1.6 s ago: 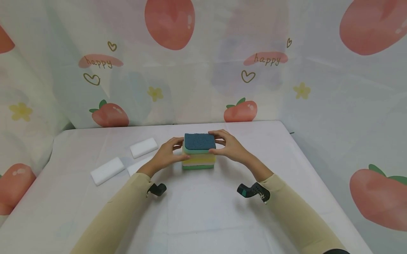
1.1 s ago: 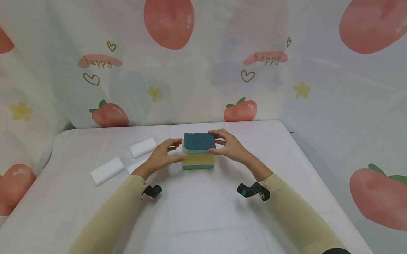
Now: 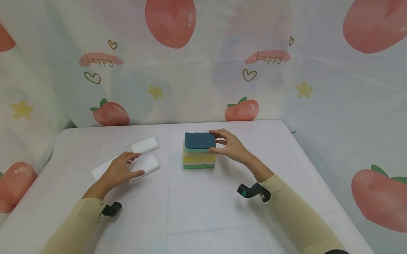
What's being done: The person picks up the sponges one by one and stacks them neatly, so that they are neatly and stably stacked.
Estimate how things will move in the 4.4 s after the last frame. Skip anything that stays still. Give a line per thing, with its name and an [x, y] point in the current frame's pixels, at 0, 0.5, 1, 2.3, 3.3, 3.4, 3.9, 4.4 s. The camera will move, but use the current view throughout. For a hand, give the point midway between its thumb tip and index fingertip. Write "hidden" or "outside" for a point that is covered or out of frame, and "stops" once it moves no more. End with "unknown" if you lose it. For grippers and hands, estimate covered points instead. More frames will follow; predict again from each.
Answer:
white sponge: [144, 167] [144, 167] [145, 166] [143, 165] [148, 160] [149, 159] [151, 156] [154, 151]
left hand: [151, 163] [147, 169] [147, 170] [147, 168] [152, 163] [152, 162] [155, 158] [158, 152]

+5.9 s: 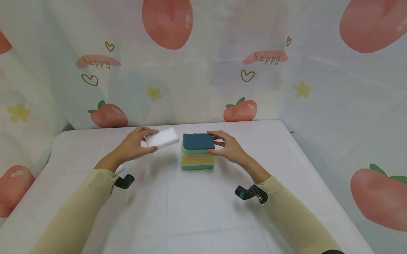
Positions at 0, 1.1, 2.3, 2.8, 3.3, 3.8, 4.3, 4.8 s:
white sponge: [162, 139] [176, 135] [192, 137] [197, 139] stops
left hand: [165, 140] [179, 136] [195, 137] [200, 138] stops

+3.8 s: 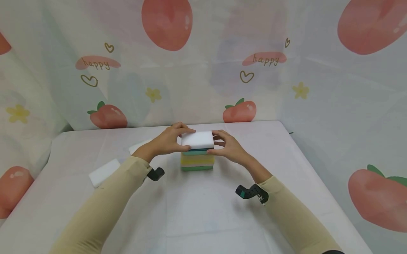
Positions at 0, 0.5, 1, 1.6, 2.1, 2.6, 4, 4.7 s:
white sponge: [136, 147] [136, 147] [136, 147] [136, 147] [136, 147] [136, 147] [145, 147] [145, 147]
left hand: [201, 140] [201, 139] [200, 139] [187, 138] [163, 140] [149, 146] stops

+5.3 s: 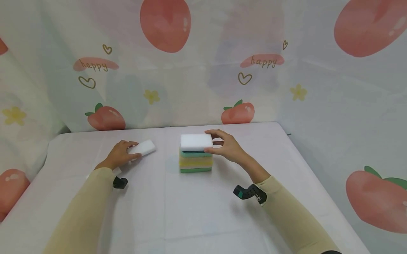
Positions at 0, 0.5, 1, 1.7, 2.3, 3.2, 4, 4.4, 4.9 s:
white sponge: [142, 149] [145, 147] [147, 143] [156, 137] [160, 133] [169, 130] [181, 132] [186, 134] [192, 135]
left hand: [147, 150] [150, 147] [154, 143] [162, 138] [166, 134] [175, 131] [187, 132] [192, 134] [198, 135]

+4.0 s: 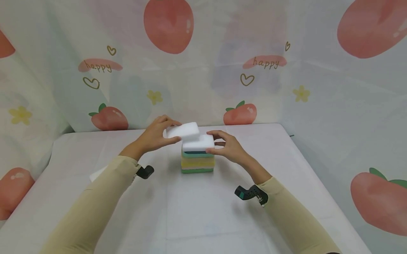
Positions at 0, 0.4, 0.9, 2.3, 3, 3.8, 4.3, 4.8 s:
white sponge: [183, 132] [189, 134] [194, 135] [198, 137] stops
left hand: [189, 133] [194, 135] [200, 136] [204, 139] [204, 139] [190, 139] [163, 144] [122, 157]

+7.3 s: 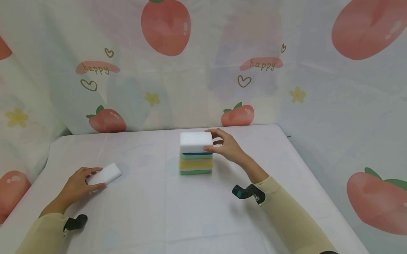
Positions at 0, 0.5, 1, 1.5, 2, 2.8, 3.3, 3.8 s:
white sponge: [104, 176] [105, 174] [105, 172] [107, 169] [110, 166] [119, 158] [125, 153] [132, 147]
left hand: [112, 178] [112, 177] [113, 173] [116, 169] [119, 166] [127, 158] [134, 153] [141, 147]

